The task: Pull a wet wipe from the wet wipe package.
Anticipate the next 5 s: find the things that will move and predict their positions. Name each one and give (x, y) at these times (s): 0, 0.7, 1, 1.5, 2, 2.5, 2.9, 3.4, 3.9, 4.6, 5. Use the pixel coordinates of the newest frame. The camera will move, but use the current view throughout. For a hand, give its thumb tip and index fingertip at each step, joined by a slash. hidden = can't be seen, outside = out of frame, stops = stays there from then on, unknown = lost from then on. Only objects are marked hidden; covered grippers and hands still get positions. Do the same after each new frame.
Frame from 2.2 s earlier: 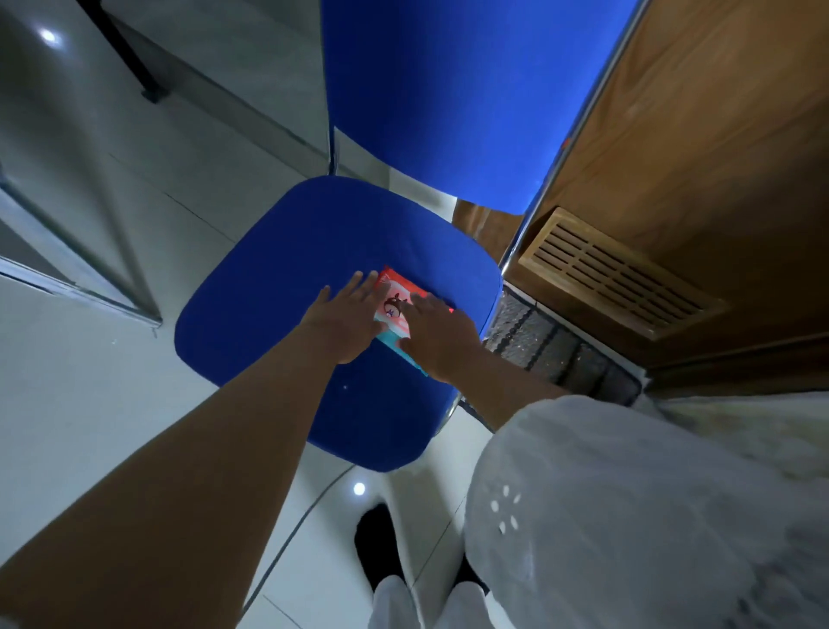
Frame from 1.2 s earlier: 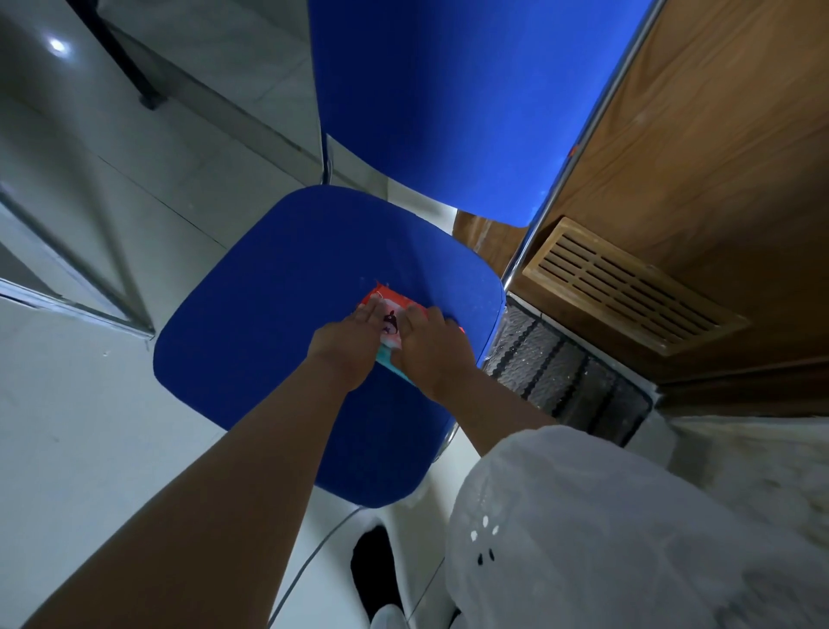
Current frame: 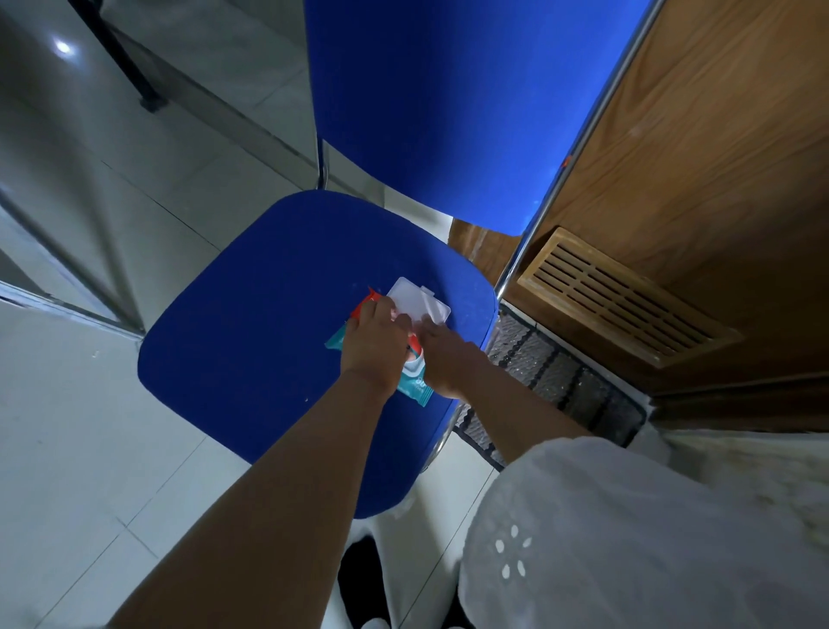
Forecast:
red and teal wet wipe package: (404, 353) (393, 349) (382, 347) (377, 355) (397, 353) (402, 356) (407, 350) (409, 348) (409, 344) (410, 361) (407, 360)
white wet wipe: hidden hidden hidden hidden (400, 326) (414, 324) (425, 323) (438, 330) (462, 369) (490, 393) (498, 394)
left hand: (406, 343)/(399, 313) (367, 299)/(364, 301) (365, 311)/(359, 302) (370, 311)/(367, 310) (366, 309)/(368, 310) (383, 323)/(381, 315) (401, 329)/(391, 320) (403, 348)/(400, 320) (401, 352)/(398, 324) (400, 363)/(405, 322) (403, 376)/(401, 329)
right hand: (426, 364)/(415, 322) (412, 321)/(410, 313) (397, 332)/(396, 320) (393, 334)/(388, 320) (423, 292)/(427, 304) (391, 336)/(430, 338) (427, 293)/(424, 304) (456, 281)/(456, 284) (429, 303)/(439, 289) (421, 355)/(411, 352) (430, 364)/(414, 332)

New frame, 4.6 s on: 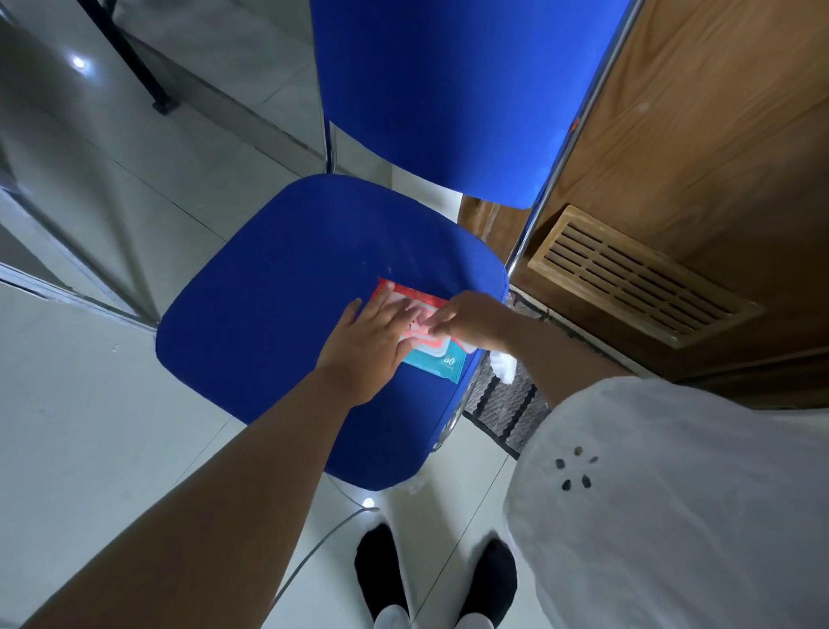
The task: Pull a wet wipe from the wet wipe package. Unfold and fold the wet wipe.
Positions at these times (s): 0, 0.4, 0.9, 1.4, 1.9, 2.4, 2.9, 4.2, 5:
red and teal wet wipe package: (421, 329) (418, 329) (440, 315) hidden hidden hidden hidden hidden hidden
white wet wipe: (503, 364) (510, 365) (618, 100) hidden hidden hidden hidden hidden hidden
left hand: (411, 335)/(415, 295) (414, 349)/(411, 304) (537, 122)/(513, 95) unknown
right hand: (432, 327)/(422, 326) (441, 336)/(425, 306) outside unknown

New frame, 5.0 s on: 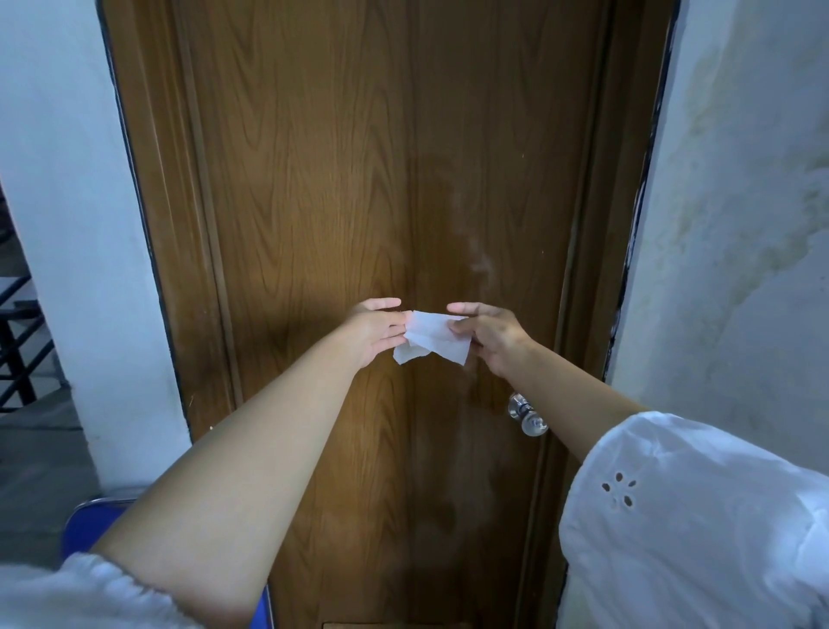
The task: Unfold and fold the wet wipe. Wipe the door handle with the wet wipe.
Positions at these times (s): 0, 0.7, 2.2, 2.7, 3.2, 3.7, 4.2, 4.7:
white wet wipe: (434, 336) (419, 328) (433, 334) (413, 337) (405, 341) (436, 367) (516, 392) (541, 387)
left hand: (411, 321)/(402, 304) (402, 288)/(401, 275) (430, 326)/(417, 300) (398, 328)/(397, 295) (385, 324)/(381, 302) (404, 352)/(419, 351) (505, 388)/(502, 376) (529, 387)/(534, 379)
right hand: (446, 326)/(444, 309) (439, 320)/(443, 306) (440, 314)/(438, 311) (436, 331)/(426, 328) (423, 305)/(409, 326) (440, 365)/(450, 350) (523, 389)/(531, 378) (554, 385)/(559, 372)

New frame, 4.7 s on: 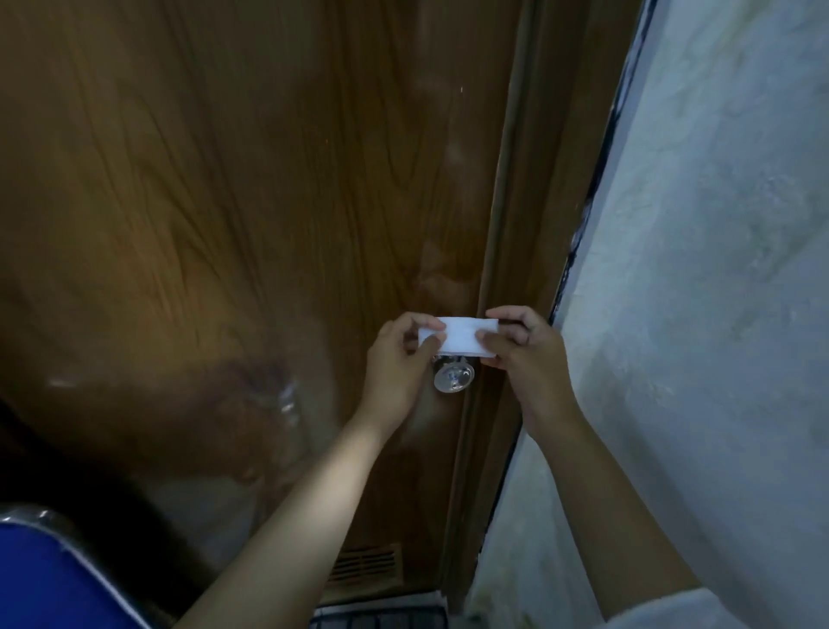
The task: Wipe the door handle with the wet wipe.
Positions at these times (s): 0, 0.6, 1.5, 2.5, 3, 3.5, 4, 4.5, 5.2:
white wet wipe: (459, 335) (442, 316) (437, 333) (442, 354) (449, 357) (441, 345) (441, 347) (464, 367) (437, 348)
left hand: (441, 333)/(447, 325) (433, 329)/(436, 324) (426, 329)/(423, 297) (414, 353)/(405, 339) (430, 368)/(437, 331) (440, 372)/(451, 345) (427, 372)/(440, 352) (459, 352)/(471, 341) (426, 390)/(436, 371)
right hand: (478, 330)/(486, 309) (451, 308)/(452, 296) (434, 336)/(457, 293) (460, 361)/(471, 335) (473, 347)/(464, 327) (436, 376)/(434, 347) (459, 369)/(478, 353) (469, 360)/(453, 354) (421, 379)/(428, 354)

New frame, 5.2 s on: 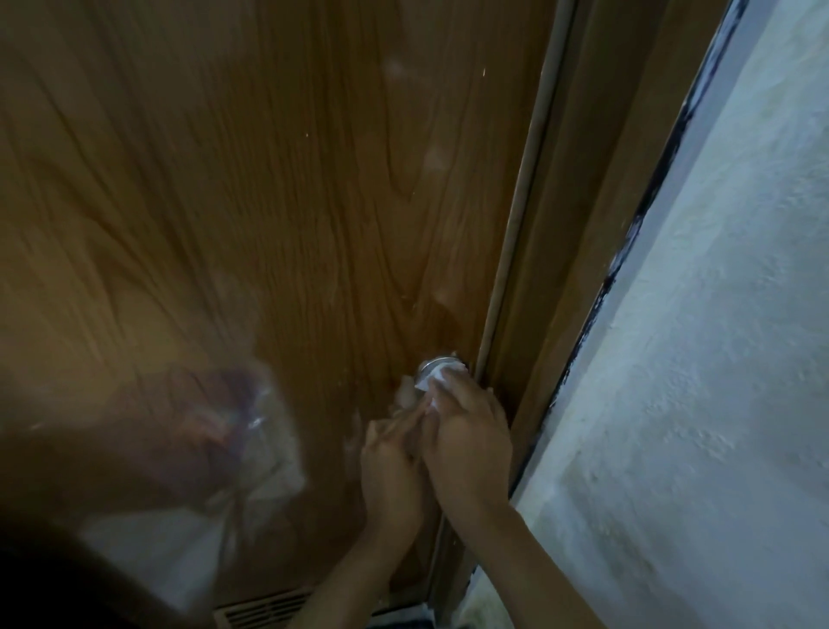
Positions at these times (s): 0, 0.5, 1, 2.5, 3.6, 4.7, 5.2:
white wet wipe: (438, 379) (447, 379) (443, 383) (462, 417) (437, 422) (438, 422) (451, 397)
left hand: (427, 428)/(438, 404) (434, 418)/(440, 374) (427, 416)/(444, 392) (436, 426)/(450, 417) (438, 409)/(435, 380) (437, 398)/(429, 374) (438, 386)/(455, 384)
right hand: (421, 417)/(428, 386) (437, 402)/(446, 370) (436, 407)/(444, 380) (473, 414)/(474, 405) (463, 389)/(449, 385) (454, 385)/(448, 379) (455, 378)/(461, 361)

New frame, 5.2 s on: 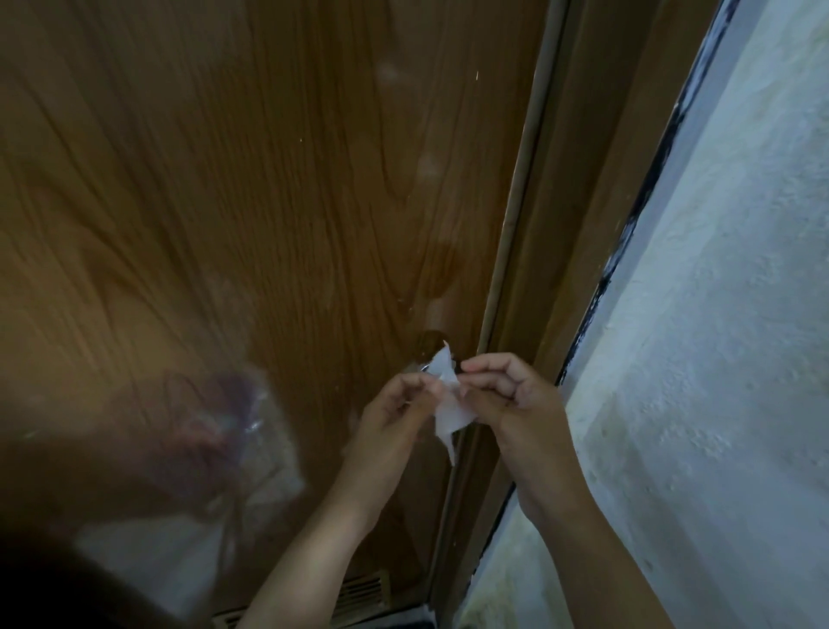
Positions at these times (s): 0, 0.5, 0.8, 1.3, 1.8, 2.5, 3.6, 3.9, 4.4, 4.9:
white wet wipe: (448, 399) (441, 386) (443, 413) (456, 411) (461, 408) (466, 413) (463, 424) (464, 455) (472, 445) (442, 378)
left hand: (436, 389)/(452, 387) (379, 377)/(386, 375) (399, 427)/(404, 420) (475, 488)/(493, 496) (470, 387)/(477, 399) (482, 403)/(482, 397) (477, 417)/(491, 418) (471, 440)/(479, 427) (463, 395)/(498, 391) (410, 395)/(424, 361)
right hand: (452, 381)/(458, 364) (511, 371)/(496, 355) (488, 401)/(484, 376) (470, 418)/(474, 392) (487, 410)/(472, 399) (499, 390)/(488, 396) (501, 405)/(487, 402) (486, 421)/(478, 414) (458, 416)/(459, 405) (422, 412)/(424, 375)

